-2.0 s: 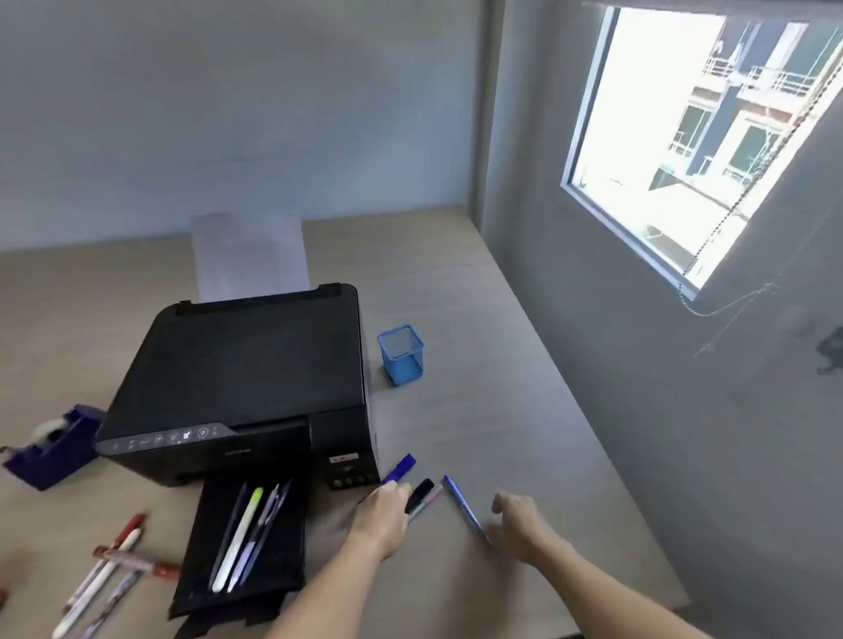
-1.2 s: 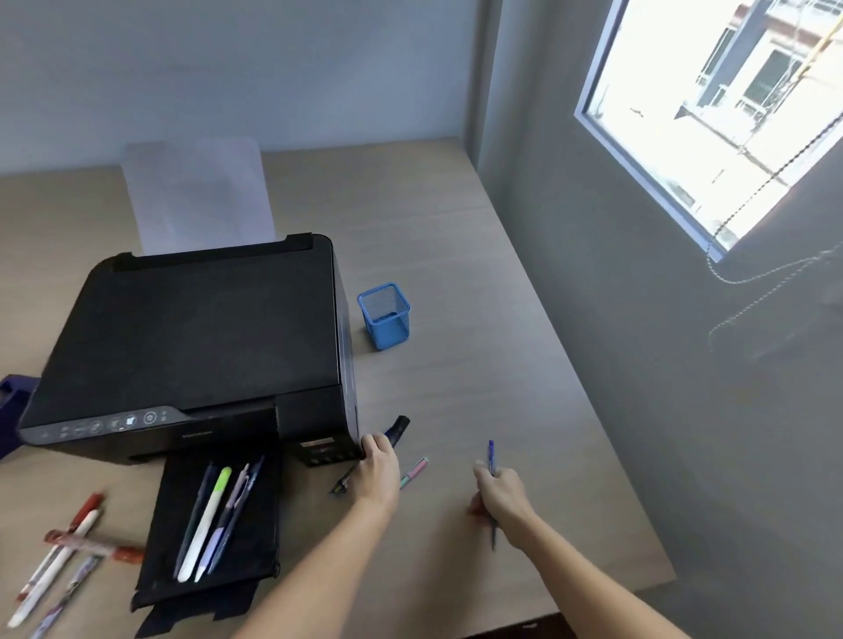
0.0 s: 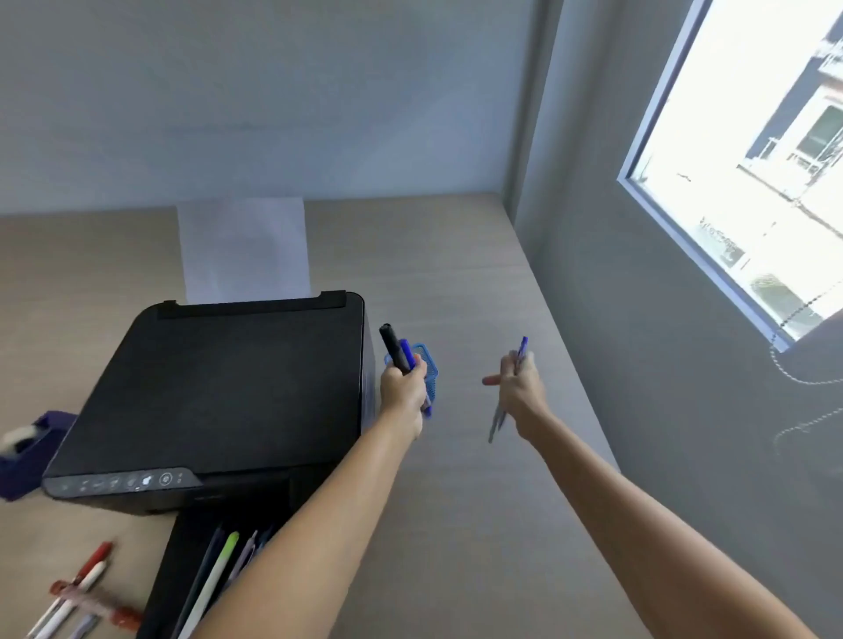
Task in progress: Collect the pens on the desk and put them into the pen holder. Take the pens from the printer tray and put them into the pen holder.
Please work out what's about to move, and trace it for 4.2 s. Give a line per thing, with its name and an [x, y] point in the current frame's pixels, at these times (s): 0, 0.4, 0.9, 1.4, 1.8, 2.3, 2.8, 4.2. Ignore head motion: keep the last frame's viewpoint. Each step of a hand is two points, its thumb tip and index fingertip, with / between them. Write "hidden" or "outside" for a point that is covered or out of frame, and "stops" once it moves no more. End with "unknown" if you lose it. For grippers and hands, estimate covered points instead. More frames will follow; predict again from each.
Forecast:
black and blue markers: [404, 368] [391, 349] [437, 367] stops
blue and pastel pens: [508, 389] [435, 343] [448, 371] hidden hidden hidden hidden hidden
green-capped white pen and blue pen: [208, 582] [208, 582] [208, 582] [208, 582] [208, 582] [208, 582] [221, 561] [318, 382]
bunch of blue and lilac pens: [246, 556] [246, 556] [246, 556] [246, 556] [246, 556] [246, 556] [290, 574] [438, 376]
left hand: [422, 361]/[422, 364] [404, 332]/[404, 346] [433, 368]/[423, 354] [323, 359]/[329, 343] [160, 562]/[170, 557] [189, 580]/[191, 563] [213, 579]/[203, 562] [334, 376]/[335, 374]
right hand: [505, 357]/[500, 363] [434, 330]/[435, 337] [443, 365]/[455, 368] [398, 330]/[398, 328] [229, 513]/[217, 520] [248, 573]/[252, 600] [269, 575]/[281, 572] [428, 365]/[426, 367]

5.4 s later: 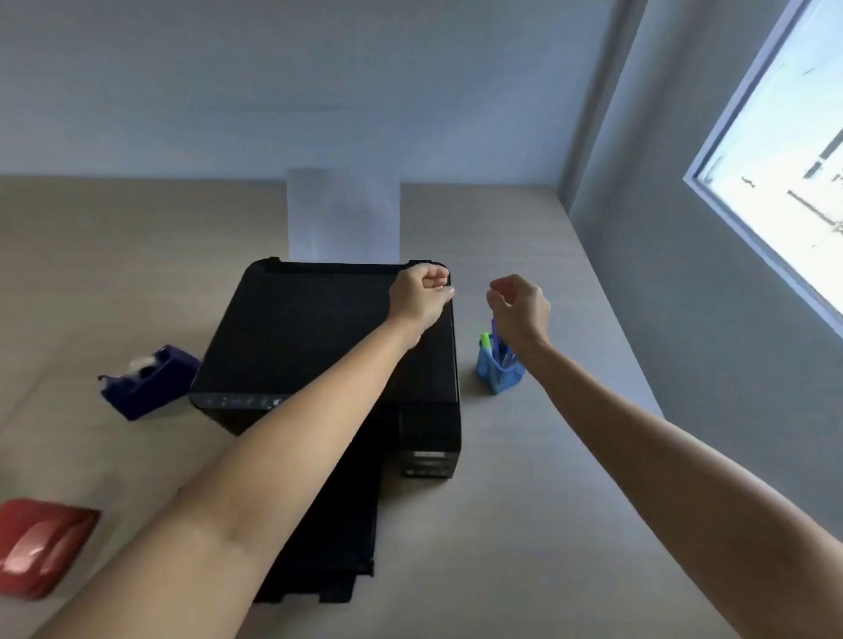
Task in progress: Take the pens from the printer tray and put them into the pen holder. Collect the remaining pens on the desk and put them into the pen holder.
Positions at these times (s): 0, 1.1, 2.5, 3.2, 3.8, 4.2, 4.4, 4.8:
red and white pens: hidden [183, 512] [57, 536] [382, 329] [485, 334] [492, 340] [488, 344] [493, 356]
red marker and patterned pen: hidden [160, 533] [160, 556] [493, 321] [543, 337] [525, 333] [511, 340] [518, 340]
left hand: [450, 293]/[444, 279] [139, 518]/[161, 506] [74, 529]/[65, 529] [390, 320]/[402, 323] [497, 335]/[486, 327] [480, 306]/[490, 317] [478, 339]/[492, 332] [494, 321]/[480, 322]
right hand: [494, 294]/[490, 289] [186, 518]/[198, 512] [168, 534]/[179, 541] [481, 299]/[484, 318] [525, 331]/[530, 332] [545, 312]/[520, 326] [521, 339]/[506, 330] [523, 335]/[511, 330]

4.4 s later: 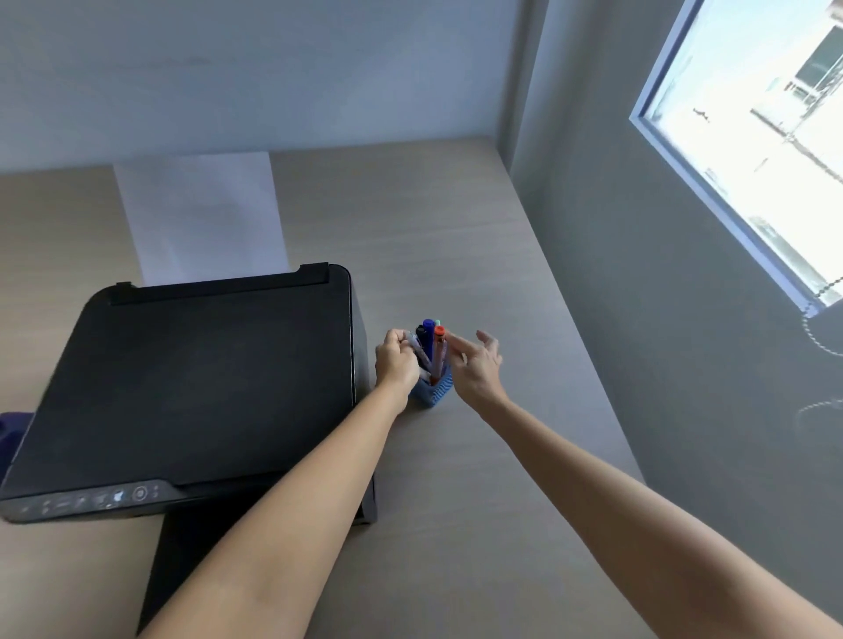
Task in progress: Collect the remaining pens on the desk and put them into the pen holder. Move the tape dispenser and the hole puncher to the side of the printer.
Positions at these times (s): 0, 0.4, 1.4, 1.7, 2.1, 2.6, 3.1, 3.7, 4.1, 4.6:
red and white pens: [416, 356] [424, 369] [409, 338] stops
red hole puncher: outside outside outside outside outside outside outside outside [319, 446] [447, 440]
blue tape dispenser: [12, 439] [12, 439] [12, 439] [12, 439] [12, 439] [20, 451] [75, 444] outside [396, 305] [517, 409]
left hand: [404, 350]/[420, 341] [421, 327]/[409, 325] [385, 316]/[413, 320] [330, 265]/[351, 268] outside outside outside outside [205, 525]/[242, 501] [438, 451]/[435, 449]
right hand: [452, 348]/[436, 336] [453, 344]/[440, 339] [473, 289]/[455, 309] [438, 241]/[426, 280] [54, 293]/[90, 338] outside outside outside [362, 379]/[407, 349] [521, 443]/[552, 427]

